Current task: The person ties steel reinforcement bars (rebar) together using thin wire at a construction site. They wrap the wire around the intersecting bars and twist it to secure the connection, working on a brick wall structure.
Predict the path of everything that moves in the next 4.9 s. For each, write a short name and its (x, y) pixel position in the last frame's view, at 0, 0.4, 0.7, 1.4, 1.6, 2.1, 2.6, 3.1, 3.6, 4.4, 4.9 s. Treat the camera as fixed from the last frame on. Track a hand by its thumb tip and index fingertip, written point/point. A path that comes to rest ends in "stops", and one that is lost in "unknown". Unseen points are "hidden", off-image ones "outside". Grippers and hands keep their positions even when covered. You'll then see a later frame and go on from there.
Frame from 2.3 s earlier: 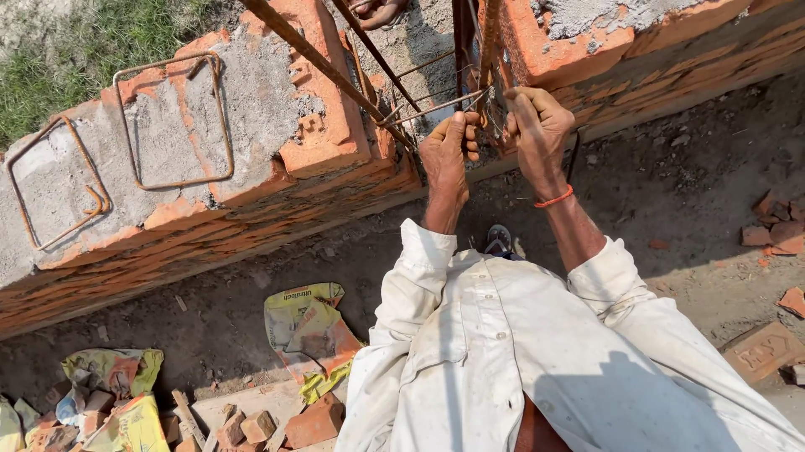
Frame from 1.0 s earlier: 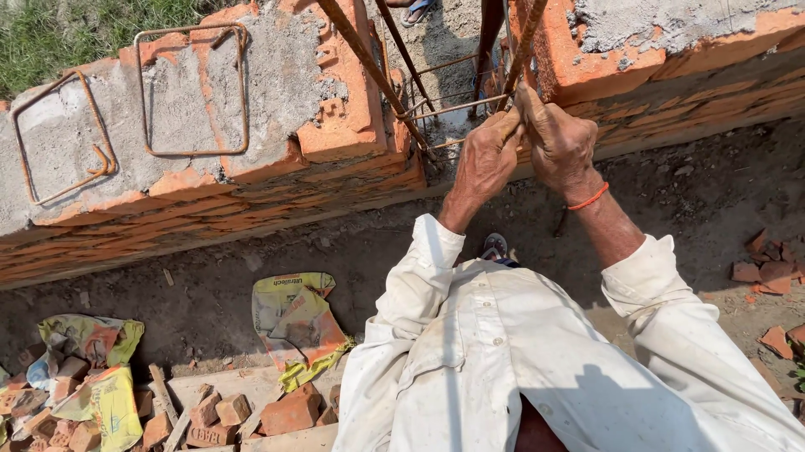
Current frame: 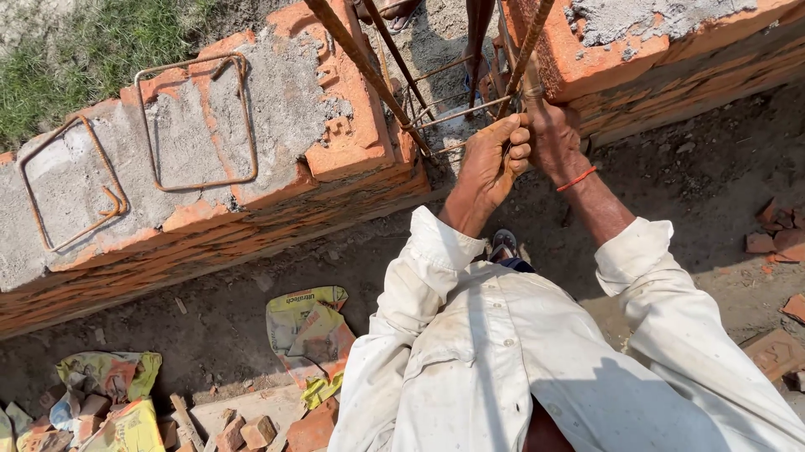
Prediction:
left hand: (511, 116)/(524, 118) (519, 103)/(537, 105) (541, 86)/(561, 91) (534, 94)/(511, 74) (533, 81)/(508, 87) (530, 86)/(505, 89) (512, 94)/(504, 79) (509, 98)/(502, 82) (506, 103)/(502, 79) (399, 140)/(416, 136) (401, 137)/(420, 131)
right hand: (534, 93)/(521, 114) (550, 109)/(539, 111) (567, 108)/(569, 94) (506, 127)/(512, 119) (507, 120)/(507, 118) (514, 118)/(515, 119) (518, 123)/(516, 103) (523, 138)/(515, 152) (551, 187)/(540, 192) (463, 181)/(455, 181) (463, 171)/(455, 176)

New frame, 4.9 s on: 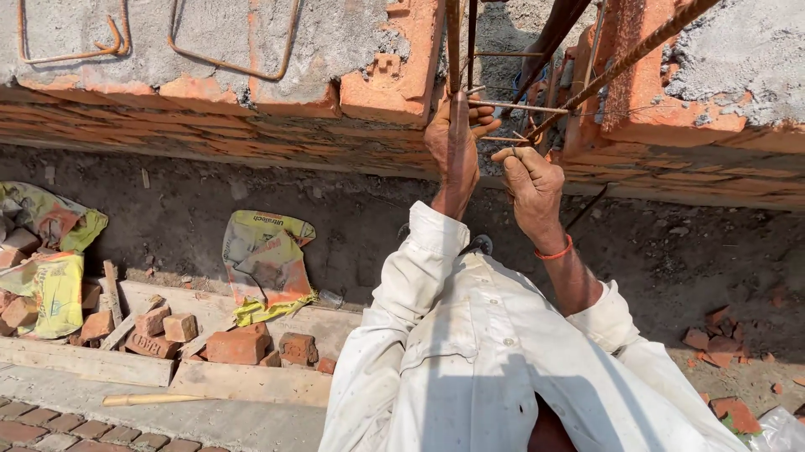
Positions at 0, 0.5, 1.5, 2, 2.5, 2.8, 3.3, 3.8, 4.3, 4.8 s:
thin strand of binding wire: hidden hidden hidden hidden hidden hidden hidden hidden outside (694, 252)
left hand: (457, 97)/(477, 99) (467, 95)/(480, 98) (515, 187)/(523, 197) (523, 194)/(528, 204) (726, 192)/(730, 183) outside outside outside outside outside
right hand: (507, 157)/(496, 159) (540, 203)/(532, 199) unknown

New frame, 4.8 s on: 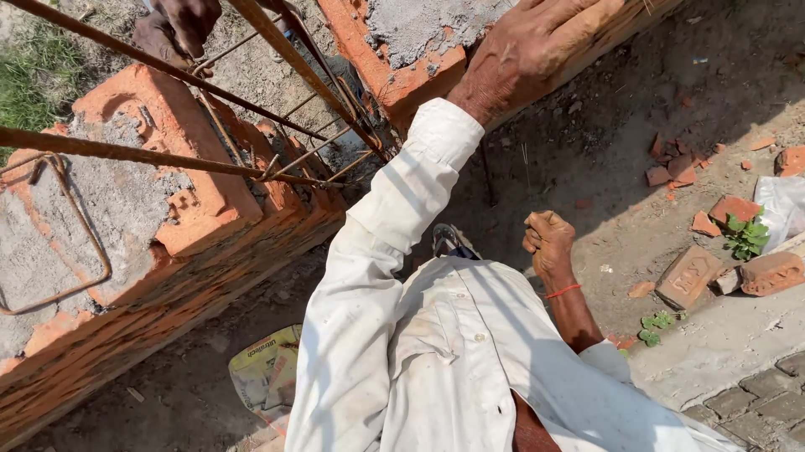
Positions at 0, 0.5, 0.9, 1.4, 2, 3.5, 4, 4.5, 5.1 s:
thin strand of binding wire: (543, 159) (454, 227) (391, 213) (364, 243) (355, 235) (352, 248) (337, 256) (355, 266) (343, 255)
small metal wire-twisting hook: hidden hidden hidden hidden hidden (383, 239) (359, 261) hidden hidden
left hand: (553, 53)/(580, 24) (429, 214)/(442, 210) (386, 232)/(390, 221) (357, 258)/(352, 245) (350, 240)/(348, 235) (341, 261)/(339, 258) (316, 252)/(330, 246) (347, 291)/(344, 284) (315, 245)/(328, 236)
right hand: (539, 215)/(537, 224) (469, 249)/(476, 260) (418, 262)/(412, 258) (380, 239)/(367, 235) (370, 239)/(358, 234) (377, 245)/(372, 242) (358, 262)/(354, 259) (378, 248)/(371, 248) (352, 271)/(351, 268)

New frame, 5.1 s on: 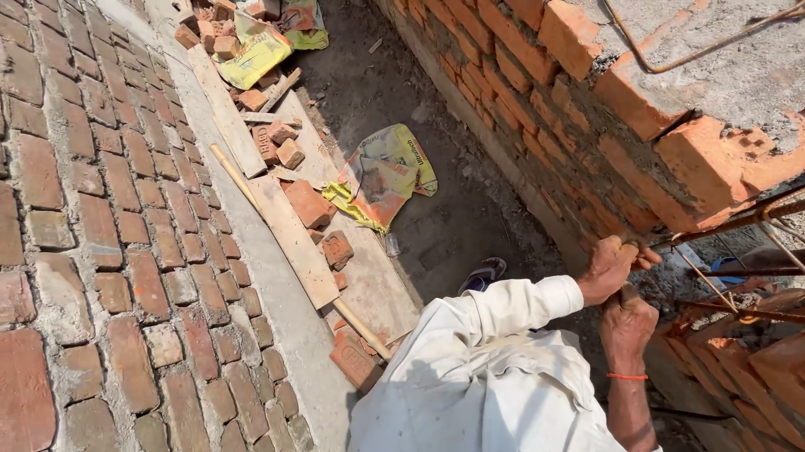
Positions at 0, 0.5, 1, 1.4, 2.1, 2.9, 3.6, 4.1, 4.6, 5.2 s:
thin strand of binding wire: (629, 279) (656, 300) (697, 319) (737, 295) (771, 261) (791, 259) (804, 265) (803, 273) (776, 255) (780, 230)
left hand: (638, 247)/(646, 260) (677, 266)/(683, 279) (731, 285)/(730, 301) (752, 277)/(763, 270) outside outside outside (775, 263)/(780, 259) (773, 231)/(766, 245) (769, 219)/(770, 229)
right hand: (615, 290)/(616, 288) (647, 312)/(648, 301) (677, 330)/(670, 340) (704, 312)/(690, 304) (780, 260)/(781, 250) outside/(800, 257) (792, 262)/(777, 257) (803, 271)/(782, 276) (772, 258)/(751, 271) (773, 241)/(764, 249)

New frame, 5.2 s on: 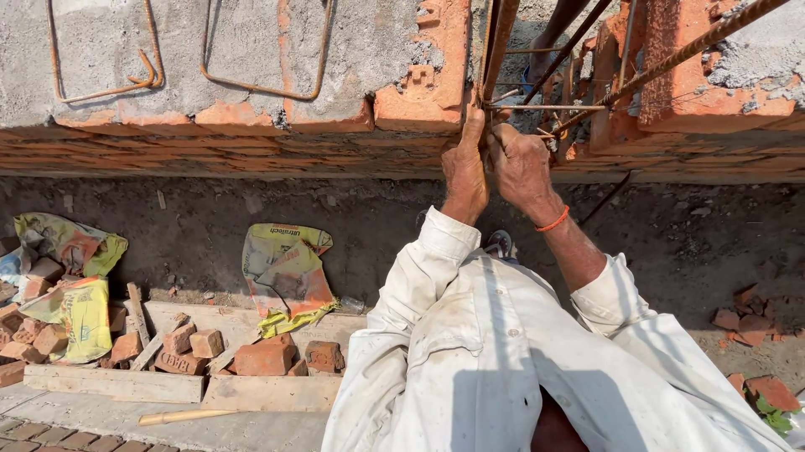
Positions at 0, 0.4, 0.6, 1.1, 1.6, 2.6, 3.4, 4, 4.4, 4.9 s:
thin strand of binding wire: (488, 117) (484, 113) (483, 108) (487, 110) (480, 107) (466, 108) (472, 107) (480, 110) (481, 117) (475, 122)
small metal wire-twisting hook: hidden hidden hidden (519, 139) (490, 108) (469, 103) (473, 110) hidden hidden hidden
left hand: (474, 117)/(487, 112) (474, 117)/(493, 117) (477, 117)/(493, 118) (471, 118)/(488, 119) (468, 119)/(482, 121) (468, 121)/(469, 128) (466, 120)/(471, 127) (471, 123)/(482, 129) (466, 143)/(481, 145) (465, 138)/(472, 141)
right hand: (490, 134)/(494, 140) (481, 138)/(485, 145) (481, 143)/(487, 151) (522, 151)/(523, 138) (502, 122)/(497, 109) (482, 125)/(472, 105) (491, 124)/(476, 106) (487, 115)/(484, 129) (486, 132)/(500, 135) (480, 133)/(484, 132)

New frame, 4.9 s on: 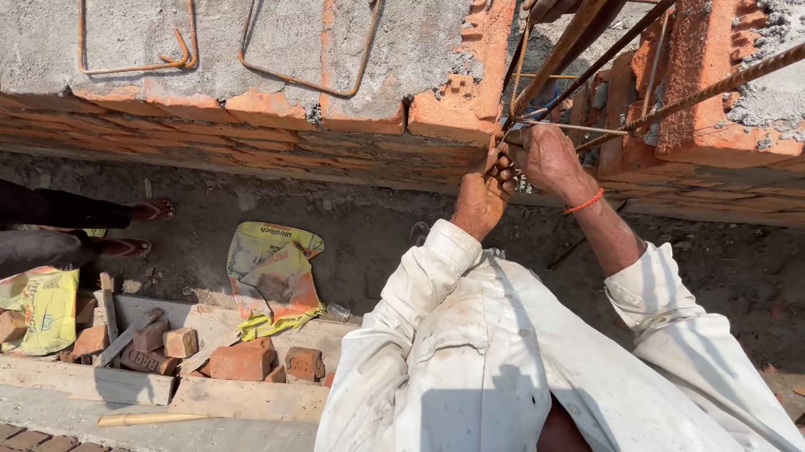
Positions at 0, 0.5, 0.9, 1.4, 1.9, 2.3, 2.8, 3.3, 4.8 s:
left hand: (492, 151)/(499, 154) (490, 150)/(497, 152) (485, 159)/(498, 148) (473, 156)/(487, 167) (487, 163)/(499, 139) (558, 151)/(550, 142) (557, 167)/(554, 115) (561, 163)/(562, 119) (509, 153)/(514, 163)
right hand: (510, 147)/(513, 146) (510, 148)/(503, 120) (512, 157)/(507, 137) (518, 160)/(513, 137) (519, 160)/(515, 136) (511, 161)/(525, 159) (568, 153)/(569, 135) (564, 139)/(570, 111) (527, 150)/(535, 152)

